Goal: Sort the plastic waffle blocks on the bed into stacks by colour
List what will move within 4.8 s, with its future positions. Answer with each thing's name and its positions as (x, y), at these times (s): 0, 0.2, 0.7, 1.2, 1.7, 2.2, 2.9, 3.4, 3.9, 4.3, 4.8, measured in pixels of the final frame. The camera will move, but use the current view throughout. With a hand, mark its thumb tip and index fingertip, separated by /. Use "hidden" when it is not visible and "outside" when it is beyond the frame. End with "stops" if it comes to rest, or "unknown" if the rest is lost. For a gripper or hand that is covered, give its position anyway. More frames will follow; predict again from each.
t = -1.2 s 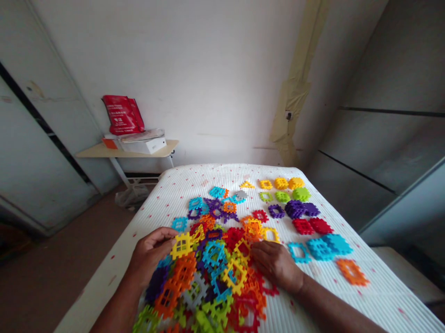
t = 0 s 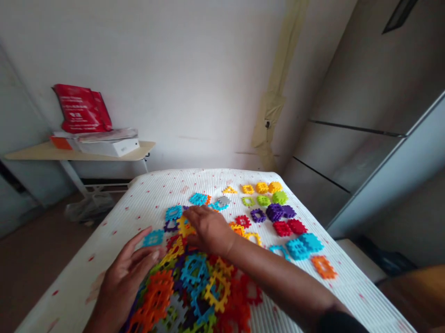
yellow square waffle block: (185, 226) (234, 187) (262, 185) stops
yellow triangular waffle block: (174, 251) (174, 251) (174, 251) (174, 251) (174, 251) (177, 251) (171, 240) (168, 246) (222, 189) (227, 189) (228, 189)
right hand: (191, 234)/(187, 216) (238, 195)/(232, 181) (262, 185)/(262, 181) (260, 185)/(261, 182) (247, 203)/(237, 194) (224, 263)/(219, 258) (220, 251)/(212, 246) (175, 251)/(169, 234) (224, 193)/(222, 184) (228, 192)/(230, 188) unknown

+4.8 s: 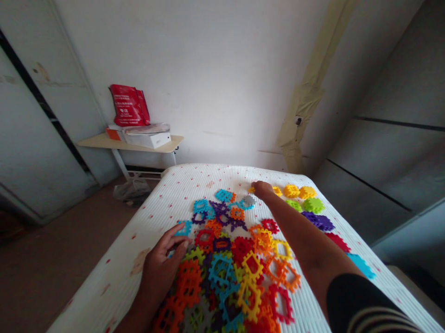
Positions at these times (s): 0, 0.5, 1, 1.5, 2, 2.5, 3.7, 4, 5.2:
left hand: (187, 240)/(181, 225) (186, 240)/(183, 227) (157, 236)/(157, 230) (162, 241)/(165, 236) (171, 246)/(176, 234) (177, 250)/(183, 236) (193, 219)/(198, 213) (201, 216)/(206, 211) (231, 202)/(227, 190)

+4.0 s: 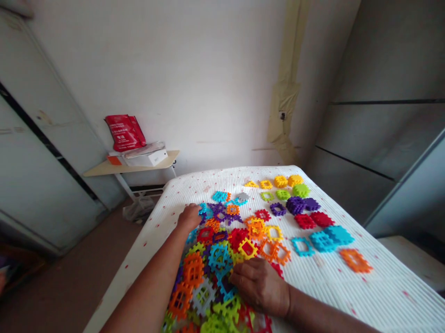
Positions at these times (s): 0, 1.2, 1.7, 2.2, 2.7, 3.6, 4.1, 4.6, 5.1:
light blue square waffle block: (220, 196) (223, 194) (218, 199) (213, 251) (216, 256) (222, 269) (222, 264) (220, 262) (247, 257)
left hand: (201, 217)/(205, 212) (227, 201)/(222, 192) (223, 208)/(220, 195) (221, 260)/(217, 237) unknown
right hand: (237, 284)/(231, 283) (235, 284)/(233, 283) (235, 285)/(233, 284) (242, 279)/(236, 276) (227, 271)/(225, 249) (223, 287)/(226, 259) (228, 288)/(228, 255) (225, 281)/(221, 251) (245, 272)/(240, 243)

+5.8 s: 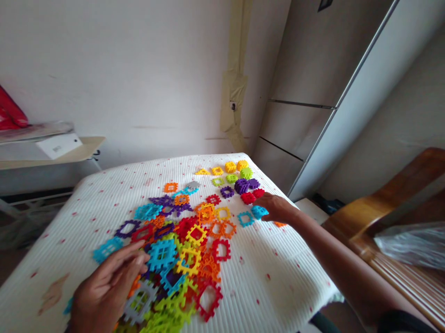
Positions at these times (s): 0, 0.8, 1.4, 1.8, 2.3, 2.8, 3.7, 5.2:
light blue window waffle block: (162, 253) (161, 254) (163, 254) (145, 247) (149, 259) (139, 269) (260, 207) (261, 209)
left hand: (144, 257)/(139, 246) (160, 258)/(158, 241) (163, 264)/(164, 244) (150, 256)/(142, 237) (137, 255)/(133, 247) (136, 254)/(123, 252) (132, 252)/(126, 247) (108, 243)/(116, 235)
right hand: (264, 218)/(254, 210) (252, 219)/(243, 211) (215, 254)/(214, 255) (215, 254)/(214, 253) (213, 251)/(211, 250) (137, 285)/(135, 248) (265, 211)/(250, 203) (223, 260)/(220, 260)

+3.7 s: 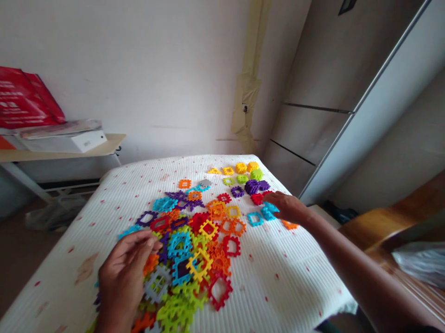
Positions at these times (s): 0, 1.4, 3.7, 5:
light blue square waffle block: (165, 204) (165, 204) (167, 211) (196, 241)
left hand: (154, 238)/(149, 234) (134, 228)/(140, 222) (161, 208)/(161, 196) (192, 241)/(184, 215)
right hand: (275, 212)/(260, 204) (234, 255)/(230, 255) unknown

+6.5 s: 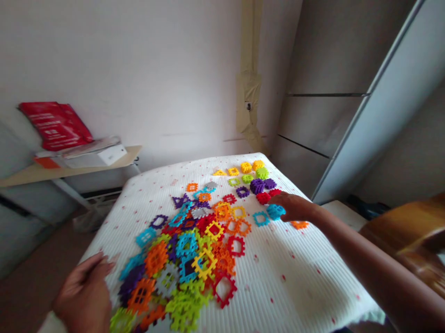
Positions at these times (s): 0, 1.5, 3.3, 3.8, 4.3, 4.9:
light blue square waffle block: (146, 238) (142, 235) (264, 204) (275, 207) stops
left hand: (115, 258)/(102, 254) (138, 242)/(142, 238) unknown
right hand: (286, 216)/(267, 205) (247, 252)/(245, 255) (260, 210)/(261, 195) (276, 209)/(280, 206) (275, 212)/(278, 205) (269, 213)/(276, 207)

